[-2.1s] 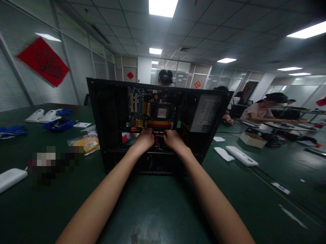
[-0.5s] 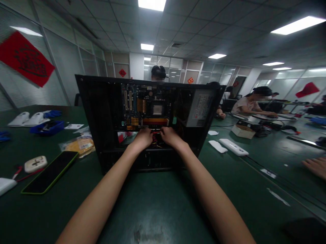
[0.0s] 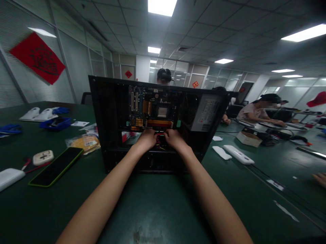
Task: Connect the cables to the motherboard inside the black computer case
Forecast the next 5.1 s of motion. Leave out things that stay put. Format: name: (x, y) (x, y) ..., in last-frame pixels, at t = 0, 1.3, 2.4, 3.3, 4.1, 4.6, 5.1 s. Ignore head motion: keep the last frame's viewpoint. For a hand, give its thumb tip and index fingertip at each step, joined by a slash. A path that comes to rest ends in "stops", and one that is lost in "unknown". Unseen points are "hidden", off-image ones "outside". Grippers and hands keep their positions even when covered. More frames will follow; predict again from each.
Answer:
left hand: (156, 135)/(156, 136) (154, 127)/(157, 123) (154, 128)/(154, 127) (153, 133)/(154, 133) stops
right hand: (164, 133)/(164, 136) (163, 125)/(160, 125) (163, 129)/(161, 129) (162, 133)/(162, 133) (164, 135)/(162, 135) stops

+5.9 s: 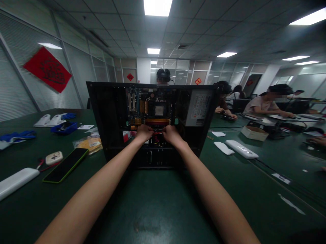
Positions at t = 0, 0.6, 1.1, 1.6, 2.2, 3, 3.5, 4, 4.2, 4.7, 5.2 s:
right hand: (164, 132)/(161, 134) (163, 132)/(161, 134) (163, 133)/(161, 134) (163, 132)/(160, 133) (163, 133)/(161, 133) (157, 128)/(158, 130) (159, 136)/(165, 142) unknown

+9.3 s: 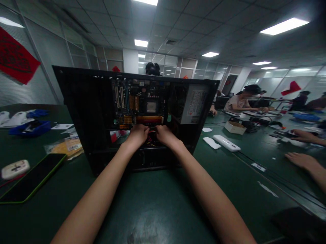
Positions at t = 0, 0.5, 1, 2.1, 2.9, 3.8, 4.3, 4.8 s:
left hand: (149, 129)/(150, 131) (144, 132)/(148, 129) (144, 133)/(149, 131) (145, 131)/(146, 129) (146, 131)/(145, 130) (146, 131)/(148, 129) (147, 129)/(147, 126) (147, 122)/(148, 119)
right hand: (157, 131)/(155, 133) (158, 133)/(155, 133) (157, 134)/(155, 135) (157, 132)/(154, 134) (157, 133)/(154, 134) (153, 130)/(154, 134) (154, 129)/(153, 133) (151, 123)/(154, 125)

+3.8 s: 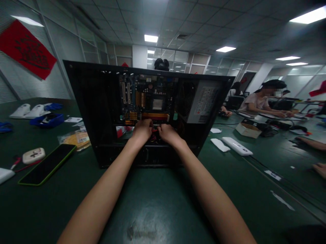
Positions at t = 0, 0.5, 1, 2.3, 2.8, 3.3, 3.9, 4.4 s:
left hand: (151, 128)/(153, 126) (152, 126)/(153, 123) (153, 119)/(153, 116) (151, 122)/(153, 120) (153, 122)/(152, 121) (151, 127)/(153, 124) (150, 127)/(151, 128) (150, 128)/(150, 128)
right hand: (159, 128)/(159, 131) (159, 126)/(158, 130) (156, 120)/(159, 123) (158, 123)/(157, 123) (160, 124)/(157, 122) (161, 127)/(158, 125) (161, 128)/(158, 127) (160, 128)/(158, 128)

